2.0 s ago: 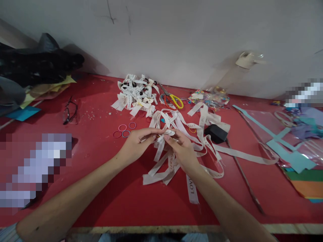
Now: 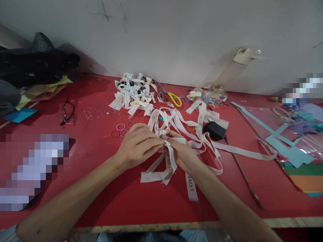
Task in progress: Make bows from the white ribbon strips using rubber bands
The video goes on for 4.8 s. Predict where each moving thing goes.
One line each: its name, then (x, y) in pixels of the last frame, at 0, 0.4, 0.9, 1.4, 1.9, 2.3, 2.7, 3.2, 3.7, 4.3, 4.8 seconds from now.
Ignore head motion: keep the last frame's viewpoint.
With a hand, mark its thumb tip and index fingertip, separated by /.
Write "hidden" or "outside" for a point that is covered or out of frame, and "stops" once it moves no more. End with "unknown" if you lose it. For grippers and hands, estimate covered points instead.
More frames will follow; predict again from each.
white ribbon bow with yellow rubber band: (165, 138) (164, 139) (164, 138) (163, 137) (162, 136) (159, 135) (157, 136) (160, 136) (162, 139) (161, 136) (161, 136)
left hand: (160, 144)/(163, 144) (160, 145)/(162, 145) (161, 145)/(161, 146) (159, 139)/(159, 136) (160, 140)/(158, 138) (158, 138)/(154, 138) (158, 137)/(155, 135) (159, 141)/(158, 135) (156, 141)/(160, 140) (160, 138)/(160, 139) (162, 140)/(158, 138)

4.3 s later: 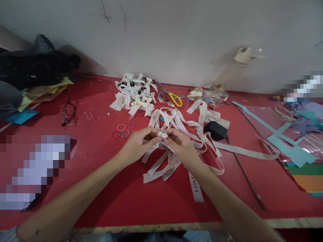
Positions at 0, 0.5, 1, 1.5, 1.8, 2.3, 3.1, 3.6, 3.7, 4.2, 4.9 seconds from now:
left hand: (162, 138)/(161, 139) (163, 140)/(159, 138) (164, 140)/(159, 140) (161, 134)/(155, 137) (162, 140)/(159, 137) (156, 135)/(157, 134) (162, 143)/(161, 134) (160, 136)/(157, 132) (159, 136)/(157, 133) (161, 139)/(160, 135) (160, 139)/(160, 140)
right hand: (163, 137)/(162, 136) (163, 138)/(163, 132) (165, 138)/(163, 132) (164, 135)/(163, 129) (160, 139)/(161, 142) (160, 140)/(157, 139) (165, 133)/(164, 134) (167, 134)/(169, 133) stops

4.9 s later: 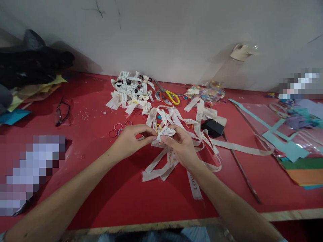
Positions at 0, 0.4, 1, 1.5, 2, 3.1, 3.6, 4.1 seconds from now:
right hand: (162, 137)/(165, 132) (160, 137)/(163, 132) (160, 136)/(160, 137) (161, 134)/(161, 135) (159, 136)/(163, 137) (159, 136)/(163, 139) stops

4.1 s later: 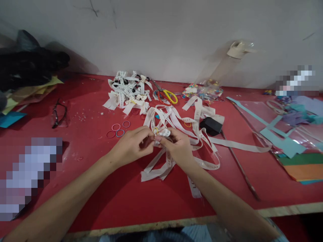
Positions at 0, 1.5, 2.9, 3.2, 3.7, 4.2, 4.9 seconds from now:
left hand: (152, 142)/(152, 142) (155, 143)/(152, 148) (157, 145)/(156, 148) (158, 141)/(154, 142) (154, 134)/(151, 135) (152, 132)/(149, 130) (152, 131)/(150, 129)
right hand: (154, 138)/(160, 139) (157, 137)/(158, 136) (158, 141)/(160, 137) (158, 138)/(160, 130) (163, 132)/(164, 129) (158, 138)/(160, 136) (158, 142)/(157, 136)

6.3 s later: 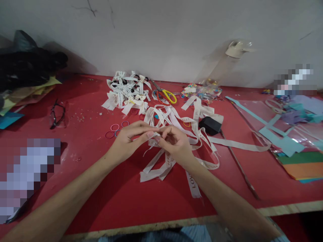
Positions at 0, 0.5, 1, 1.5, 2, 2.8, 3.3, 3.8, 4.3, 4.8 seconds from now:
left hand: (154, 133)/(161, 131) (158, 141)/(158, 136) (158, 140)/(156, 139) (157, 143)/(156, 142) (156, 141)/(154, 140) (154, 135)/(153, 130) (150, 137)/(153, 131) (149, 139)/(151, 134) (152, 142)/(151, 141) (156, 139)/(152, 138)
right hand: (156, 138)/(164, 140) (156, 138)/(159, 138) (156, 139)/(160, 142) (158, 142)/(161, 145) (158, 140)/(159, 143) (158, 133)/(158, 132) (155, 137)/(156, 134) (155, 139)/(154, 138) (155, 138)/(154, 140) (157, 134)/(156, 134)

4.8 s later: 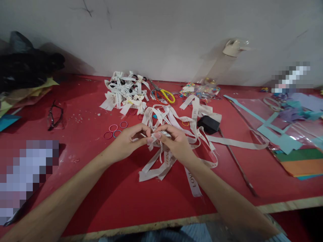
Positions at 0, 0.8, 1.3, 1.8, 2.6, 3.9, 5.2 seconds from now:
white ribbon bow with yellow rubber band: (153, 138) (154, 137) (155, 137) (158, 143) (160, 140) (155, 137) (156, 135)
left hand: (154, 139)/(150, 138) (151, 137)/(151, 140) (150, 138)/(151, 135) (154, 148)/(154, 149) (155, 146)/(157, 147) (148, 140)/(145, 143) (153, 137)/(150, 139)
right hand: (155, 134)/(154, 134) (155, 136)/(155, 131) (155, 137)/(156, 131) (156, 144)/(158, 138) (157, 145)/(157, 136) (159, 141)/(161, 136) (158, 134)/(156, 129)

